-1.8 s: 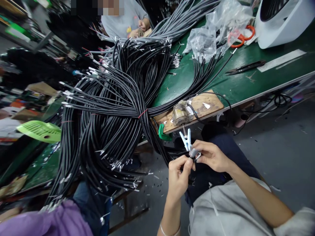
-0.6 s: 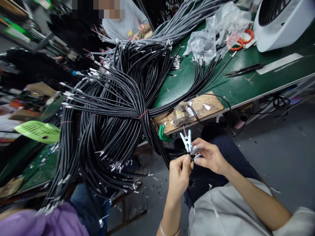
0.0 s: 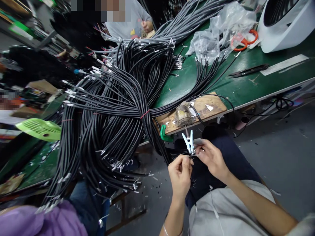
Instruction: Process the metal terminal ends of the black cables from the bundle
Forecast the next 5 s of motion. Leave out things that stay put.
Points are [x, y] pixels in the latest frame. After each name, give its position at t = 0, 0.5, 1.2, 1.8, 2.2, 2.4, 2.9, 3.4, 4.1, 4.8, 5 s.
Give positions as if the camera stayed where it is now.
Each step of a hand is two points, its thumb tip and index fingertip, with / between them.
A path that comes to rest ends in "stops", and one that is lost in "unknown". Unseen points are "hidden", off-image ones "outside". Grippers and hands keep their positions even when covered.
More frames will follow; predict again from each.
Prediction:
left hand: [188, 156]/[192, 167] [195, 167]/[194, 171] [192, 158]/[190, 163] [194, 163]/[194, 165] [177, 170]/[180, 170] [159, 175]/[155, 171] [186, 177]/[182, 168] [182, 167]/[173, 158] [173, 161]/[167, 158] unknown
right hand: [196, 154]/[194, 149] [194, 161]/[199, 171] [190, 132]/[182, 141] [204, 135]/[195, 140] [205, 165]/[200, 157] [208, 158]/[204, 155] [212, 153]/[210, 151] [201, 155]/[196, 148] [162, 148]/[159, 127] unknown

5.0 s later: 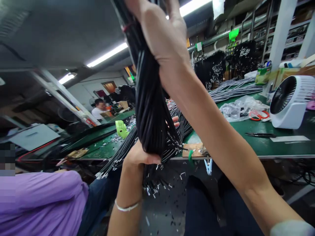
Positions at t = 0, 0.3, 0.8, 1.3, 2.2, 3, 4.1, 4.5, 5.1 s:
bundle of black cables with red band: [145, 79] [187, 115] [197, 157] [192, 156] [185, 160] [158, 126] [174, 125] [173, 130] [183, 141]
left hand: [165, 161]/[172, 126] [202, 183]/[195, 153] [198, 197]/[196, 189] [179, 189]/[181, 176] [168, 191]/[166, 179] [156, 128]/[160, 119] [176, 101]/[177, 107] [212, 159]/[221, 151] [188, 229]/[190, 216]
right hand: outside [193, 83]/[188, 77] [195, 147]/[200, 151] [190, 152]/[193, 161] [181, 166]/[187, 160] [183, 222]/[180, 222] [183, 136]/[184, 122] [184, 122]/[185, 118] [200, 139]/[195, 135]

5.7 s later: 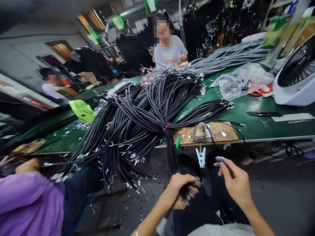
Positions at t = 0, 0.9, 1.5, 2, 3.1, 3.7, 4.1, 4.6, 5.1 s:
left hand: [197, 192]/[199, 187] [194, 182]/[196, 180] [198, 179]/[200, 177] [200, 180]/[200, 182] [198, 189]/[200, 194] [205, 188]/[204, 188] [202, 177]/[201, 177] [201, 177]/[203, 179] [203, 187]/[200, 185]
right hand: [221, 166]/[217, 162] [200, 174]/[201, 179] [200, 173]/[204, 177] [203, 176]/[199, 169] [202, 189]/[196, 176] [204, 174]/[209, 180] [202, 148]/[196, 158] [214, 151]/[204, 158] [207, 180]/[208, 182]

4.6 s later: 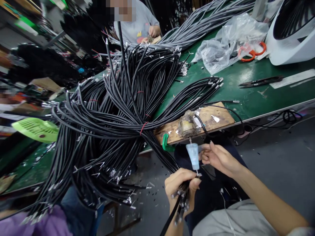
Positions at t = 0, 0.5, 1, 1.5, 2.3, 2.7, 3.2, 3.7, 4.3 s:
left hand: [198, 178]/[200, 181] [201, 192]/[198, 189] [195, 195]/[198, 191] [197, 184]/[199, 186] [194, 181]/[197, 192] [200, 189]/[198, 189] [193, 179]/[191, 180] [198, 175]/[198, 176] [198, 198]/[198, 191]
right hand: [208, 143]/[198, 153] [205, 182]/[207, 183] [202, 187]/[200, 190] [200, 162]/[204, 173] [200, 182]/[194, 177] [195, 183]/[198, 184] [191, 145]/[188, 159] [199, 142]/[188, 156] [205, 185]/[206, 182]

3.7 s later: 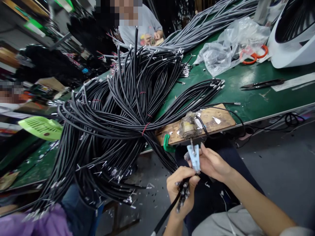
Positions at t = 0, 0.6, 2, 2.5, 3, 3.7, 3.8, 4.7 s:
left hand: [198, 177]/[198, 178] [198, 200]/[198, 193] [201, 178]/[200, 180] [196, 181]/[199, 189] [200, 179]/[201, 183] [198, 181]/[199, 191] [200, 190]/[201, 195] [197, 176]/[198, 178]
right hand: [200, 144]/[189, 157] [206, 186]/[206, 184] [203, 169]/[201, 172] [199, 177]/[201, 179] [203, 171]/[204, 171] [200, 184]/[201, 191] [207, 187]/[205, 196] [196, 145]/[189, 158]

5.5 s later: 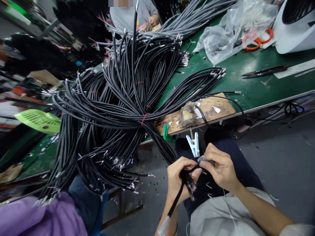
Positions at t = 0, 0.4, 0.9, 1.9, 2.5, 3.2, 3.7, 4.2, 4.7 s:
left hand: [199, 170]/[197, 169] [196, 167]/[197, 168] [202, 162]/[202, 167] [200, 167]/[203, 171] [196, 167]/[197, 171] [204, 171]/[197, 176] [199, 162]/[195, 168] [204, 170]/[200, 175] [166, 170]/[179, 161]
right hand: [199, 161]/[201, 166] [200, 157]/[198, 164] [204, 159]/[206, 164] [200, 157]/[201, 158] [201, 162]/[200, 162] [197, 144]/[201, 154] [195, 133]/[189, 148] [205, 155]/[203, 164] [192, 180]/[201, 183]

